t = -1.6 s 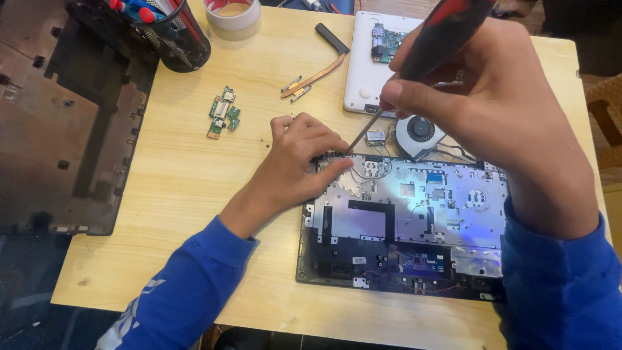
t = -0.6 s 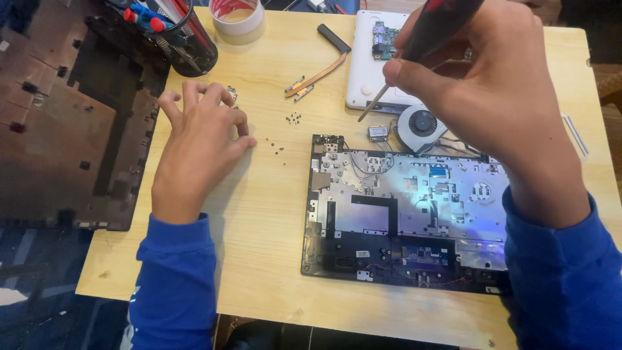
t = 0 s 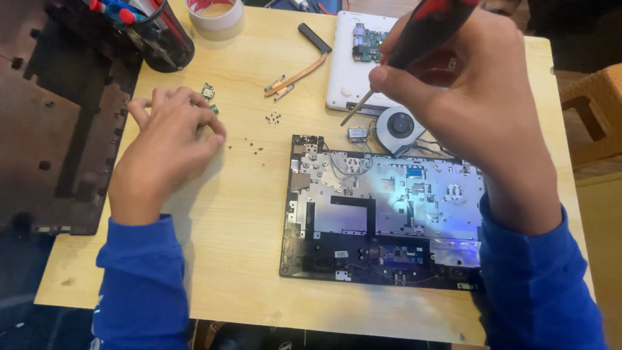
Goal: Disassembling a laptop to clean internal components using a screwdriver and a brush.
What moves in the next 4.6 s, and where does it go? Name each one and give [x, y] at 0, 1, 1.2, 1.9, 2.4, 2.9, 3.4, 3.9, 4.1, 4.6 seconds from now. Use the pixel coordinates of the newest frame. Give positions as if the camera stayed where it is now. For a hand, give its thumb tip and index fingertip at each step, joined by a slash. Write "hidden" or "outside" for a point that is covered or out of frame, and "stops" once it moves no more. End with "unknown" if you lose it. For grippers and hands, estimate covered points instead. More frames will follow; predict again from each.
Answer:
red and black screwdriver: [397, 60] [407, 180] [405, 185] [407, 189] [407, 189] [407, 189] [407, 189] [407, 189] [407, 189] [412, 199]
black-handled dusting brush: hidden [515, 188] [515, 188] [510, 174] [338, 199] [307, 225] [546, 195] [529, 227] stops
opened black laptop chassis: [387, 212] [387, 212] [387, 212] [387, 212] [387, 212] [387, 212] [387, 212] [422, 215] [415, 215] [411, 226]
small square metal bracket: hidden [336, 175] [332, 181] [224, 129] [233, 134] [237, 136] [232, 133] stops
left hand: [215, 134]/[222, 150] [331, 186]/[328, 166] [328, 181]/[323, 174] [227, 127]/[223, 119] [243, 132]/[234, 130] [251, 135]/[231, 131] [255, 127]/[232, 125] [338, 157]/[329, 131] [340, 168]/[335, 156] [345, 180]/[338, 169]
right hand: [368, 73]/[385, 61] [390, 180]/[395, 152] [389, 184]/[391, 150] [482, 141]/[510, 143] [332, 186]/[346, 174] [295, 239]/[300, 235] [559, 153]/[568, 139] [504, 190]/[507, 191] [518, 170]/[532, 188] [412, 223]/[427, 211]

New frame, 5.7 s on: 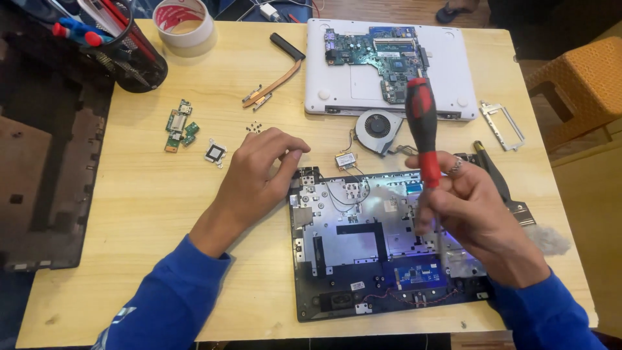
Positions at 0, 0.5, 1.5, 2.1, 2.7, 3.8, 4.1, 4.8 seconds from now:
red and black screwdriver: [430, 167] [335, 121] [326, 126] [337, 151] [354, 123] [358, 97] [349, 103] [344, 116]
left hand: [298, 153]/[306, 155] [315, 176]/[319, 167] [316, 176]/[320, 164] [318, 182]/[303, 183] [325, 173]/[327, 166] [339, 162]/[324, 161] [330, 159]/[334, 141] [331, 164]/[319, 159]
right hand: [424, 197]/[408, 163] [313, 153]/[317, 132] [300, 157]/[308, 137] [314, 176]/[282, 146] [301, 140]/[301, 108] [336, 118]/[356, 49] [335, 123]/[346, 50] [316, 131]/[318, 107]

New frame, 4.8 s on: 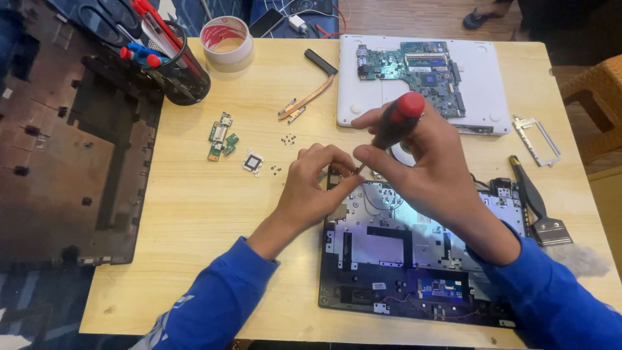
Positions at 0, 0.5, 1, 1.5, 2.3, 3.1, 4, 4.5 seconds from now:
red and black screwdriver: [384, 138] [370, 137] [395, 125] [408, 119] outside outside outside outside
left hand: [364, 179]/[353, 173] [365, 181]/[353, 170] [361, 187]/[357, 178] [361, 184]/[356, 179] [371, 174]/[371, 177] [529, 186]/[512, 180] [518, 179]/[515, 174] [519, 182]/[508, 180]
right hand: [357, 150]/[360, 128] [351, 159]/[356, 144] [367, 140]/[368, 124] [377, 135]/[377, 118] outside outside outside outside

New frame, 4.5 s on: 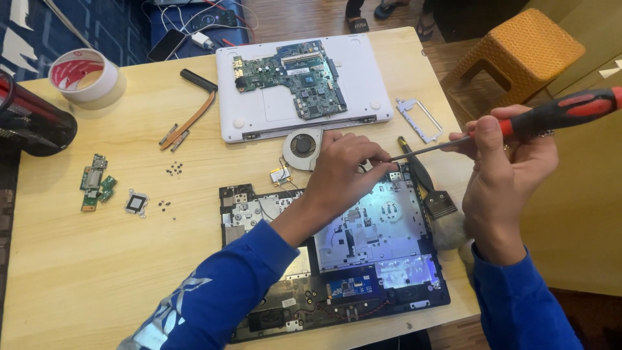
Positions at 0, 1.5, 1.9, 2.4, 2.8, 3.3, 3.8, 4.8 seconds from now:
red and black screwdriver: [505, 128] [496, 129] [499, 128] [468, 137] [467, 138] [491, 135] [509, 135] [503, 136]
left hand: [397, 168]/[388, 168] [395, 173]/[384, 172] [389, 163]/[381, 168] [371, 158]/[379, 162] [373, 166]/[382, 171] [392, 174]/[393, 171] [390, 157]/[386, 170] [380, 143]/[381, 159]
right hand: [484, 114]/[494, 113] [474, 116]/[484, 113] [475, 116]/[484, 115] [442, 129]/[453, 124] [440, 131]/[452, 126] [466, 123]/[475, 121] [484, 121]/[498, 120] [480, 123]/[489, 120]

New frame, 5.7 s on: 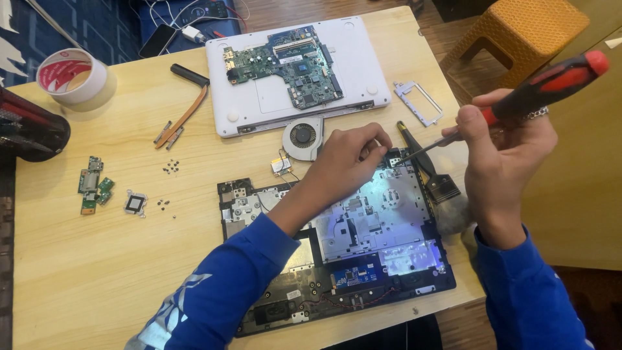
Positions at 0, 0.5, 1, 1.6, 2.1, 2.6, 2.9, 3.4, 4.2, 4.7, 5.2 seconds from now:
red and black screwdriver: [489, 116] [487, 115] [489, 113] [484, 113] [483, 114] [481, 118] [480, 117] [469, 121] stops
left hand: [380, 149]/[388, 153] [397, 173]/[395, 149] [396, 174]/[394, 152] [394, 170]/[394, 150] [394, 170]/[396, 150] [393, 170]/[395, 151] [394, 170]/[396, 150] [395, 173]/[392, 164] [396, 172]/[397, 165] [394, 171]/[397, 164] [394, 166]/[396, 163]
right hand: [464, 104]/[473, 103] [462, 102]/[473, 102] [465, 100]/[475, 100] [460, 104]/[470, 102] [461, 104]/[471, 102] [456, 107]/[467, 105] [454, 107]/[465, 106] [438, 114]/[455, 107] stops

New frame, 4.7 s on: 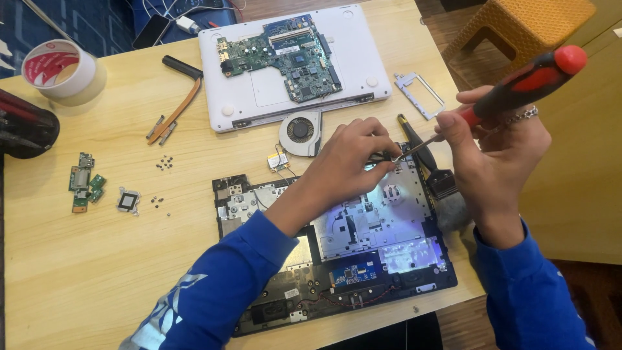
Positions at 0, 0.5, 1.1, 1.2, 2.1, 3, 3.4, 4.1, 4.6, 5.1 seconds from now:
red and black screwdriver: [472, 117] [470, 116] [456, 124] [444, 115] [442, 116] [455, 112] [469, 104] [401, 118] [438, 112] [440, 118]
left hand: [395, 166]/[398, 159] [395, 161]/[397, 157] [413, 152]/[432, 134] [413, 147]/[420, 149] [409, 149]/[427, 141] [414, 145]/[422, 152] [426, 141]/[436, 132] [400, 142]/[414, 138] [413, 147]/[419, 154] [415, 146]/[424, 153]
right hand: [438, 109]/[459, 99] [438, 110]/[458, 100] [420, 114]/[439, 114] [434, 120]/[447, 102] [420, 122]/[434, 105] [428, 110]/[426, 106] [441, 104]/[469, 86] [385, 133]/[400, 113] [425, 118]/[438, 86] [412, 125]/[437, 116]

